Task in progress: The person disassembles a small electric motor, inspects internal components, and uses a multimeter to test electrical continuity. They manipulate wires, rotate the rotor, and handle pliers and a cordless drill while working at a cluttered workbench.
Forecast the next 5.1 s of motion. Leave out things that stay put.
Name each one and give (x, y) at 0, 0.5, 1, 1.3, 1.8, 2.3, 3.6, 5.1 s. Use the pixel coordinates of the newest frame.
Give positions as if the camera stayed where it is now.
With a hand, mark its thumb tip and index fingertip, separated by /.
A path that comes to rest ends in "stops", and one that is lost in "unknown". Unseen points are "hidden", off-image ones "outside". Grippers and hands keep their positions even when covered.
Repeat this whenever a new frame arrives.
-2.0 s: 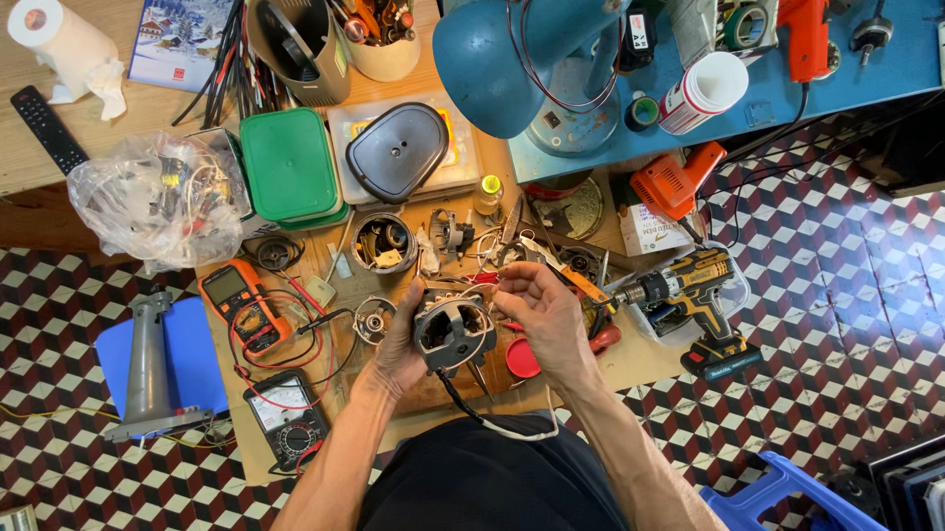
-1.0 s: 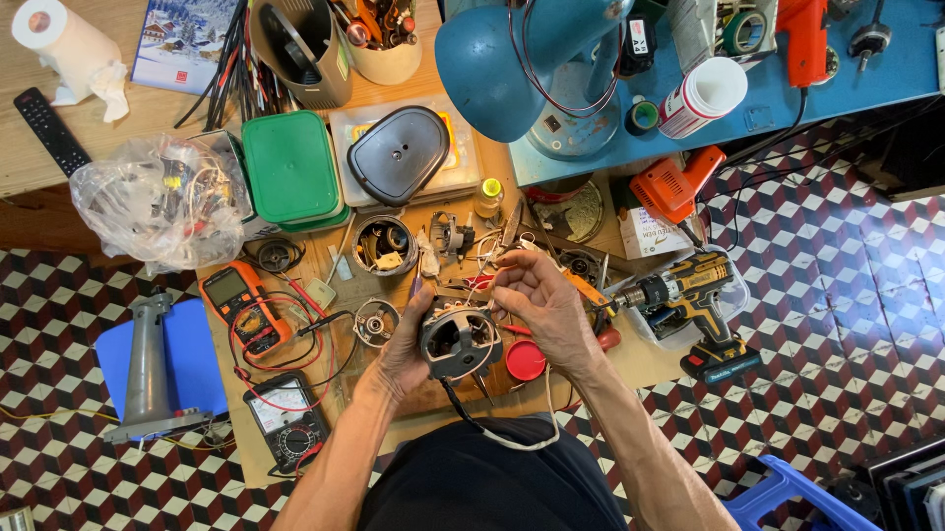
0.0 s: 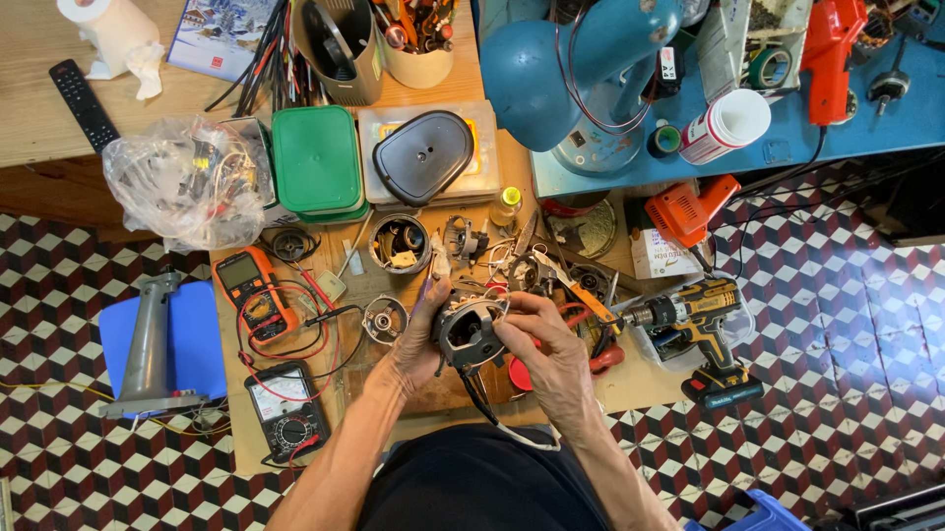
small electric motor with wires: (471, 330) (476, 321) (480, 315) (476, 319) (486, 319) (488, 318) (482, 320) (420, 322)
left hand: (443, 287)/(465, 286) (430, 289)/(456, 286) (466, 329)/(451, 276) (467, 319)/(452, 274) (459, 307)/(470, 273) (474, 315)/(487, 299) (473, 309)/(484, 299) (369, 293)/(416, 282)
right hand: (504, 336)/(495, 328) (564, 356)/(594, 320) (487, 376)/(534, 294) (481, 366)/(527, 292) (507, 345)/(526, 298) (503, 340)/(516, 309) (498, 338)/(506, 319) (401, 362)/(452, 281)

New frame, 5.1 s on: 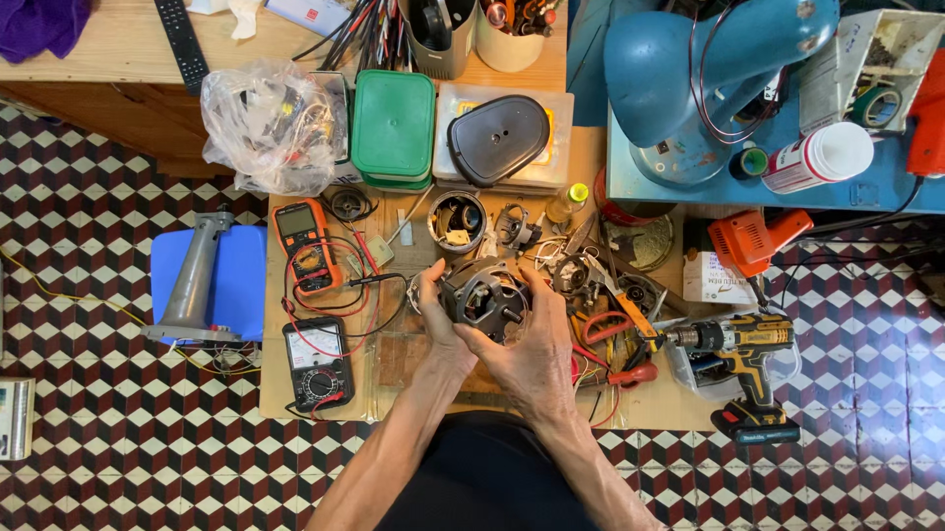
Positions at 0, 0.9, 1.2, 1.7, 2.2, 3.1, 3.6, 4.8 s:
small electric motor with wires: (486, 299) (486, 292) (495, 284) (507, 271) (516, 264) (521, 263) (519, 264) (500, 274)
left hand: (439, 261)/(485, 259) (451, 254)/(509, 267) (453, 248)/(506, 253) (485, 241)/(498, 254) (508, 238)/(503, 252) (511, 238)/(502, 245) (517, 244)/(496, 237) (471, 221)/(499, 236)
right hand: (463, 335)/(528, 266) (536, 282)/(534, 279) (586, 286)/(583, 275) (529, 265)/(535, 259) (537, 260)/(527, 267) (529, 271)/(530, 256) (529, 278)/(524, 263) (494, 326)/(535, 249)

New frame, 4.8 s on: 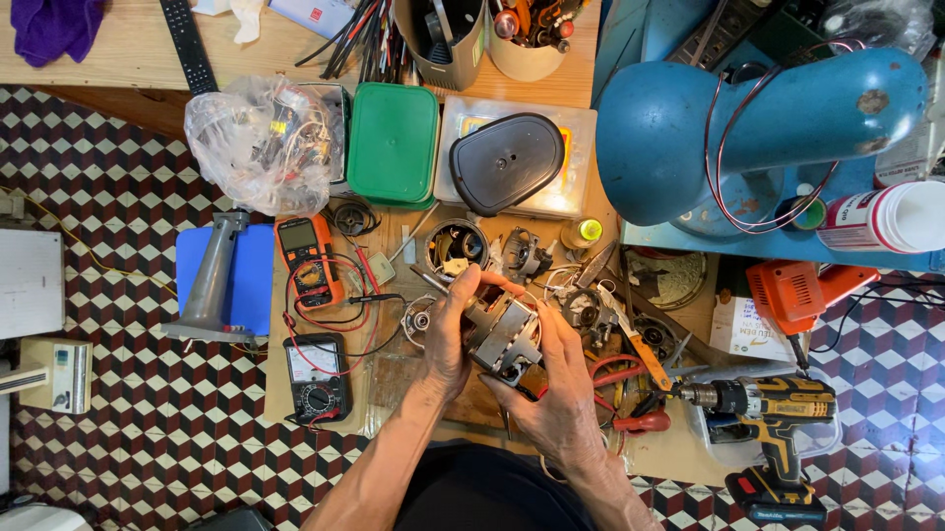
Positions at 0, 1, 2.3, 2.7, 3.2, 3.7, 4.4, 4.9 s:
small electric motor with wires: (499, 330) (512, 329) (482, 340) (461, 344) (421, 381) (440, 368) (528, 335) (556, 342)
left hand: (466, 272)/(503, 282) (495, 276)/(511, 283) (460, 275)/(485, 286) (441, 276)/(478, 296) (432, 288)/(441, 332) (419, 294)/(461, 313) (491, 415)/(467, 316) (538, 440)/(461, 333)
right hand: (492, 382)/(543, 303) (494, 377)/(552, 298) (465, 391)/(526, 302) (525, 385)/(541, 349) (516, 404)/(521, 372) (517, 386)/(521, 353) (601, 325)/(574, 297) (617, 327)/(577, 296)

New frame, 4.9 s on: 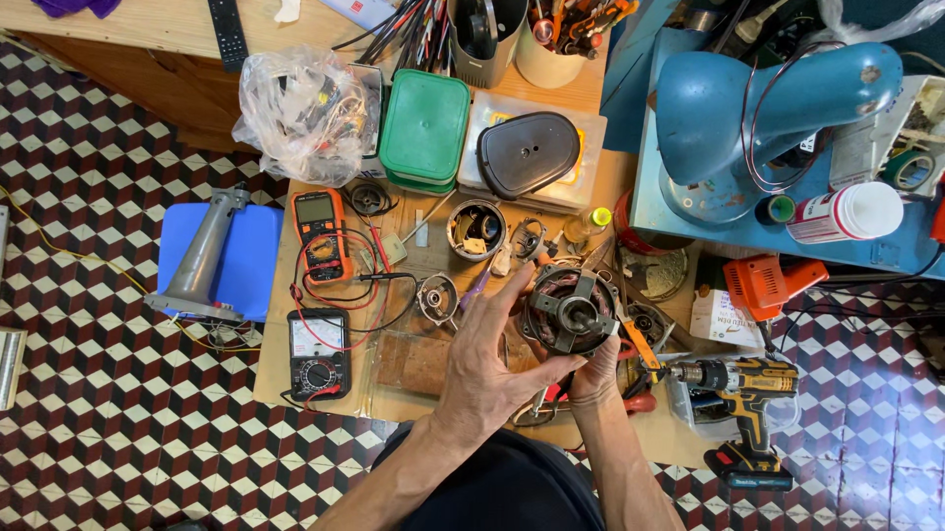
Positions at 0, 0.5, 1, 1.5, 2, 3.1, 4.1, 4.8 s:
small electric motor with wires: (570, 310) (572, 324) (564, 316) (561, 311) (564, 313) (568, 319) (556, 315) (538, 292)
left hand: (576, 369)/(523, 269) (573, 385)/(522, 283) (559, 375)/(508, 280) (566, 367)/(504, 271) (568, 370)/(511, 279) (571, 376)/(520, 285) (560, 370)/(506, 289) (539, 312)/(504, 257)
right hand: (608, 312)/(571, 288) (608, 298)/(556, 268) (615, 302)/(564, 284) (595, 312)/(563, 287) (605, 318)/(572, 298) (605, 311)/(566, 292) (603, 296)/(548, 276) (585, 295)/(564, 278)

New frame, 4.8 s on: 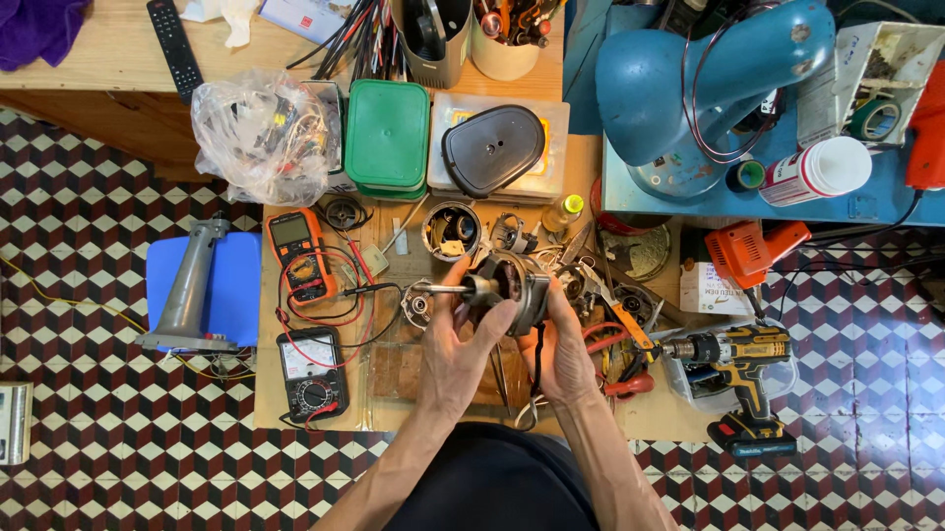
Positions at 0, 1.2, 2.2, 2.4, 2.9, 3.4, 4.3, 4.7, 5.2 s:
small electric motor with wires: (508, 292) (525, 298) (184, 381) (269, 354) (347, 346) (339, 353) (267, 388) (290, 376) (291, 394)
red-handled screwdriver: (611, 391) (611, 391) (611, 391) (611, 391) (623, 401) (579, 347) (546, 311) (506, 327) (506, 327)
left hand: (506, 314)/(469, 262) (500, 275)/(512, 290) (187, 368)/(233, 326) (255, 350)/(322, 328) (316, 317)/(388, 322) (293, 335)/(365, 325) (203, 380)/(291, 354) (231, 364)/(319, 345) (229, 377)/(307, 360)
right hand: (557, 288)/(537, 273) (515, 320)/(566, 277) (600, 409)/(603, 404) (614, 409)/(611, 406) (641, 402)/(629, 405) (598, 353)/(587, 350) (592, 320)/(588, 314) (586, 365)/(586, 357) (555, 338)/(565, 328)

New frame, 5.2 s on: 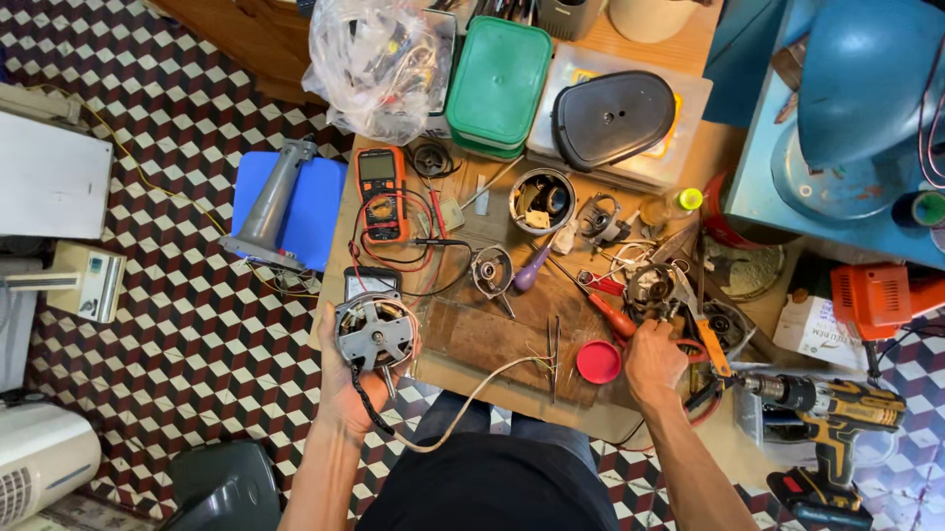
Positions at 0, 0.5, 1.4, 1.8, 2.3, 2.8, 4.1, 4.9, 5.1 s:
small electric motor with wires: (375, 332) (436, 325) (603, 277) (618, 277) (612, 299) (630, 282) (655, 288) (650, 301) (656, 312)
yellow-handled pliers: hidden hidden (667, 333) (670, 330) (675, 328) (756, 378) (749, 352) (689, 391) (689, 391)
left hand: (324, 301)/(394, 302) (432, 297)/(484, 304) (569, 233)/(609, 255) (586, 229)/(630, 252) (606, 246)/(624, 250) (610, 235)/(621, 259) (643, 261)/(657, 285) (653, 276)/(652, 281) (662, 289)/(656, 287)
right hand: (637, 339)/(651, 332) (651, 329)/(666, 312) (663, 349)/(654, 341) (659, 348)/(654, 339) (681, 350)/(674, 338) (720, 376)/(694, 373) (701, 360)/(669, 387) (708, 337)/(699, 315) (688, 321)/(668, 301)

